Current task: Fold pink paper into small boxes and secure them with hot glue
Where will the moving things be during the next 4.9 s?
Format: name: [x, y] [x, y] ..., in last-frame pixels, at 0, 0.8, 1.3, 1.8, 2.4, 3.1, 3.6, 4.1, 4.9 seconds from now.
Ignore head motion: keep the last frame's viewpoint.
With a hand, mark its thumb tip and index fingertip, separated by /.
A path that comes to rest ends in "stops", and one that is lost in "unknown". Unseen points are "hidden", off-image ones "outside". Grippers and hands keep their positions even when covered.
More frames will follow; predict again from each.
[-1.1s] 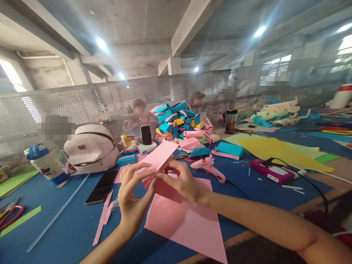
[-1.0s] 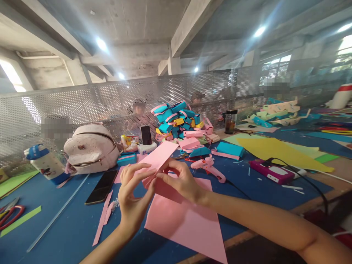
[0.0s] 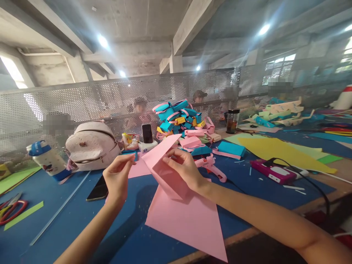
folded pink paper: [163, 167] [161, 147] [161, 150] [161, 148] [161, 148] [161, 147] [161, 148] [161, 148] [159, 153]
left hand: [135, 158]/[135, 157] [153, 178]/[154, 180] [160, 189]/[158, 192] [161, 196]/[161, 197] [156, 186]/[154, 189] [160, 194]/[160, 197] [155, 182]/[151, 185] [159, 211]/[158, 216] [149, 145]/[142, 130]
right hand: [163, 158]/[165, 160] [151, 130]/[152, 132] [151, 133]/[151, 134] [150, 134]/[151, 135] [150, 134]/[150, 136] [150, 134]/[150, 136] [150, 133]/[151, 135] [150, 133]/[151, 135] [146, 140]/[145, 141]

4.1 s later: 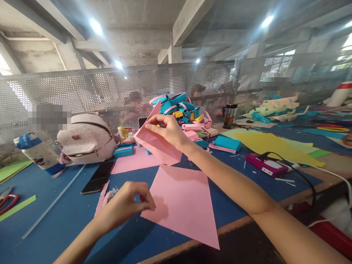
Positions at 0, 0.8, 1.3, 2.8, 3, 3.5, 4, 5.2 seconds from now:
folded pink paper: [157, 141] [154, 146] [140, 136] [144, 147] [145, 149] stops
left hand: [154, 204]/[153, 208] [143, 138]/[137, 122] [143, 148]/[130, 131] [143, 155]/[135, 144] stops
right hand: [145, 125]/[146, 128] [141, 132]/[140, 134] [139, 134]/[139, 136] [140, 140]/[138, 141] [141, 141]/[138, 143] [140, 141]/[140, 143] stops

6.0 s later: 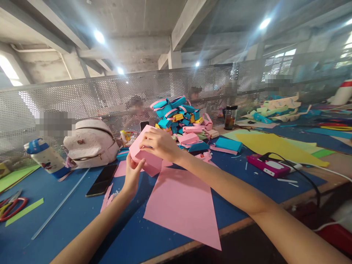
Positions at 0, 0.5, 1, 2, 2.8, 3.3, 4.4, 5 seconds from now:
left hand: [145, 158]/[138, 150] [145, 158]/[139, 150] [145, 157]/[139, 150] [139, 156]/[140, 152] stops
right hand: [141, 147]/[142, 148] [141, 147]/[142, 148] [143, 146]/[143, 149] [142, 148]/[142, 151] [144, 148]/[142, 150] [143, 148]/[142, 150] [147, 140]/[147, 142] [142, 148]/[143, 149]

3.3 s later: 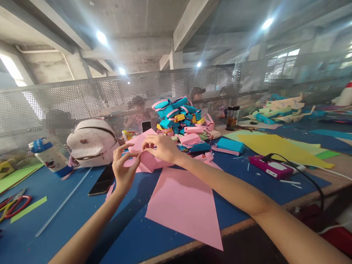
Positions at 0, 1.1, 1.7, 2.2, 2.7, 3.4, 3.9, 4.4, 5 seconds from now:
folded pink paper: [147, 155] [147, 157] [146, 160] [146, 160] [145, 159] [143, 162] [143, 163] [142, 161] [142, 158]
left hand: [141, 154]/[141, 154] [137, 153]/[138, 154] [140, 154]/[140, 153] [142, 154]/[141, 155] [140, 154]/[139, 156] [139, 154]/[139, 151] [139, 155]/[135, 149] [139, 154]/[140, 154] [136, 153]/[137, 154]
right hand: [145, 148]/[144, 150] [149, 140]/[149, 142] [144, 147]/[145, 149] [141, 149]/[143, 151] [147, 142]/[146, 145] [140, 150]/[142, 151] [141, 151]/[142, 151] [141, 150]/[142, 151] [145, 140]/[146, 144]

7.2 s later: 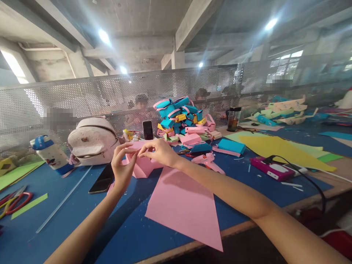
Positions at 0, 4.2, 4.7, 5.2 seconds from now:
folded pink paper: [144, 161] [148, 182] [147, 182] [149, 170]
left hand: [137, 152]/[137, 152] [146, 154]/[148, 153] [140, 192]/[144, 179] [145, 183]/[146, 168]
right hand: [138, 153]/[139, 157] [169, 193]/[168, 202] [170, 198]/[160, 192] [166, 168]/[166, 171]

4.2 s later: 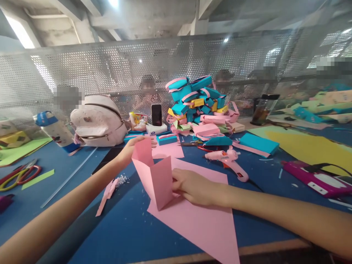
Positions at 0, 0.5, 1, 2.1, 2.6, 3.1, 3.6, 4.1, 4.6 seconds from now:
folded pink paper: [152, 175] [151, 175] [155, 163] [154, 185] [164, 167] [166, 166] [164, 167] [156, 155] [156, 157]
left hand: [151, 143]/[154, 140] [142, 186]/[148, 171] [149, 177]/[151, 159] [135, 163]/[136, 163] [115, 141]/[118, 126] unknown
right hand: [175, 189]/[173, 199] [177, 199]/[166, 191] [176, 164]/[176, 168] [176, 186]/[163, 165] [186, 180]/[175, 172] [193, 187]/[174, 183] [185, 179]/[180, 184] [171, 163]/[169, 161] [169, 159]/[172, 155]

